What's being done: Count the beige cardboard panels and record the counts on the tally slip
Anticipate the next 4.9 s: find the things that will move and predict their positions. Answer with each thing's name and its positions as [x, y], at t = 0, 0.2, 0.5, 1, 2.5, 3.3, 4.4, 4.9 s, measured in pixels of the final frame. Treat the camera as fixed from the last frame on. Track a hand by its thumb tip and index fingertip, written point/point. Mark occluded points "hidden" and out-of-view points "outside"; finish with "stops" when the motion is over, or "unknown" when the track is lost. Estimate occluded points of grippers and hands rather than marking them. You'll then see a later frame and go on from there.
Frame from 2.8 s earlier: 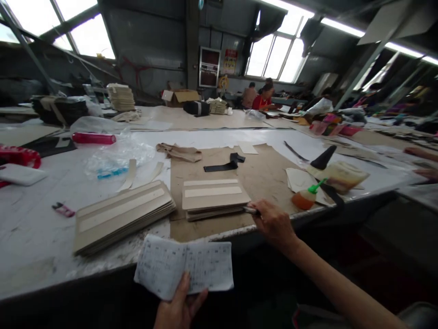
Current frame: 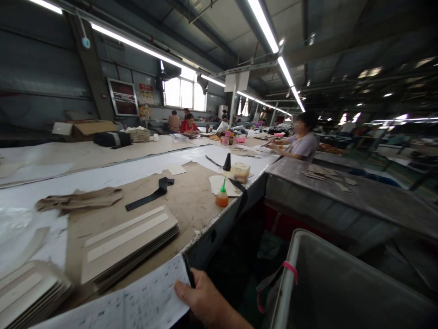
white tally slip booklet: [123, 309] [123, 322] [121, 326] outside [143, 296] [139, 307] [188, 251] [190, 248]
pen: [189, 271] [193, 267] [189, 268] [181, 275] [200, 259] [202, 259] [205, 245] [204, 244]
black pen cap: [187, 264] [191, 261] [188, 261] [179, 269] [198, 253] [200, 253] [202, 241] [201, 240]
right hand: [177, 285]/[166, 283] [178, 279]/[174, 284] [174, 281]/[173, 287] [164, 297]/[165, 291] [182, 270]/[181, 273] [189, 271]/[184, 269] [195, 259]/[190, 254] [196, 255]/[191, 255]

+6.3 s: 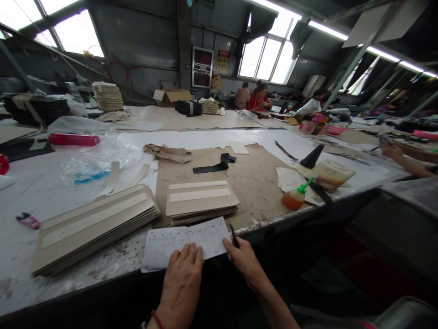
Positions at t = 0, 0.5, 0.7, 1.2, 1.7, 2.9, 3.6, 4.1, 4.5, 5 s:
pen: [235, 239] [231, 229] [204, 248] [217, 274] [223, 282] [236, 270] [219, 224] [206, 232] [209, 235] [209, 236]
black pen cap: [233, 232] [230, 222] [199, 240] [196, 255] [199, 260] [199, 251] [188, 265] [187, 269] stops
left hand: [194, 262]/[203, 248] [194, 251]/[199, 243] [191, 250]/[193, 241] [190, 251]/[195, 250] [196, 254]/[198, 255] [193, 247]/[194, 248] [185, 264]/[190, 251] stops
right hand: [222, 238]/[225, 250] [228, 231]/[222, 235] [200, 246]/[198, 255] [197, 251]/[200, 276] [206, 257]/[209, 280] [228, 268]/[238, 293] [212, 236]/[207, 226] [193, 232]/[194, 230] [194, 230]/[196, 238] [192, 232]/[194, 239]

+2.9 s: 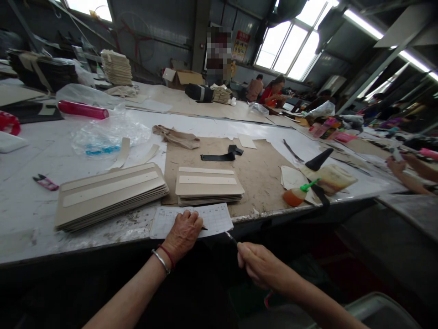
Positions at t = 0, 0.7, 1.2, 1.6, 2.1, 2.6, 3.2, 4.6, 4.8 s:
pen: [240, 247] [232, 205] [214, 212] [216, 215] stops
black pen cap: [204, 228] [194, 238] [193, 241] stops
left hand: [198, 224]/[199, 226] [191, 237]/[197, 227] stops
right hand: [234, 244]/[240, 265] [225, 214]/[218, 206] [201, 211]/[201, 209] [202, 210]/[203, 217] stops

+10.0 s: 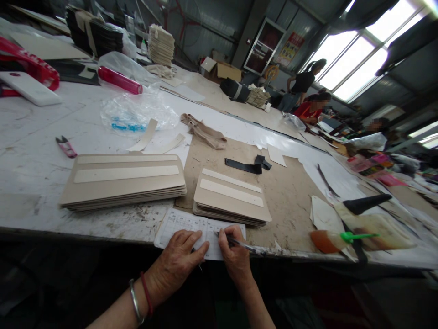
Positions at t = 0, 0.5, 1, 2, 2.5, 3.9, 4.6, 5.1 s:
pen: [240, 243] [240, 244] [239, 243] [241, 244] [242, 244] [249, 245] stops
right hand: [223, 232]/[223, 239] [223, 231]/[223, 238] [223, 232]/[223, 239] [225, 232]/[225, 239] [225, 233]/[225, 240] [230, 232]/[231, 239] stops

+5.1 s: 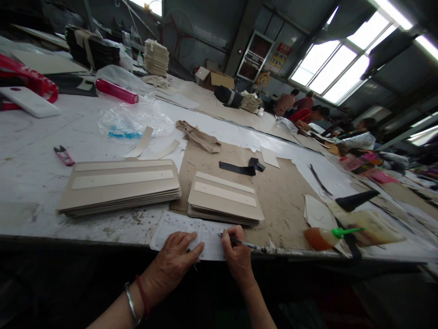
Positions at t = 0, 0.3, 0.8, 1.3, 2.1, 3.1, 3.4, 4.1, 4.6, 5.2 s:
white tally slip booklet: [196, 237] [196, 237] [195, 237] [195, 237] [195, 237] [196, 237] [195, 237] [200, 242] [265, 222] [277, 193]
pen: [242, 242] [243, 243] [242, 242] [242, 242] [243, 242] [246, 242] [244, 242] [234, 278] [319, 284] [283, 219]
black pen cap: [195, 267] [194, 267] [195, 267] [195, 267] [195, 268] [195, 268] [194, 267] [197, 267] [196, 230] [195, 189]
left hand: [195, 257]/[203, 246] [195, 256]/[203, 247] [195, 255]/[203, 246] [194, 255]/[203, 246] [194, 255]/[203, 246] [195, 256]/[204, 247] [196, 256]/[203, 246] [194, 259]/[202, 249] [213, 269]/[237, 260] [196, 193]/[195, 185]
right hand: [226, 232]/[226, 239] [226, 231]/[227, 238] [225, 231]/[225, 238] [225, 231]/[225, 238] [225, 231]/[225, 238] [228, 231]/[228, 238] [228, 231]/[228, 238] [229, 259]/[223, 248] [307, 252]/[293, 235] [283, 212]/[282, 210]

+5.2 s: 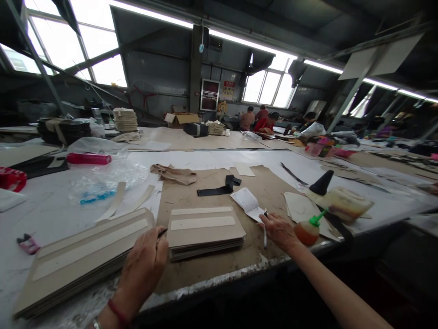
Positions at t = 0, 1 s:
pen: [265, 229] [236, 202]
black pen cap: [162, 233] [175, 201]
left hand: [164, 237]/[165, 229] [181, 214]/[175, 213]
right hand: [263, 222]/[262, 220] [229, 210]/[234, 217]

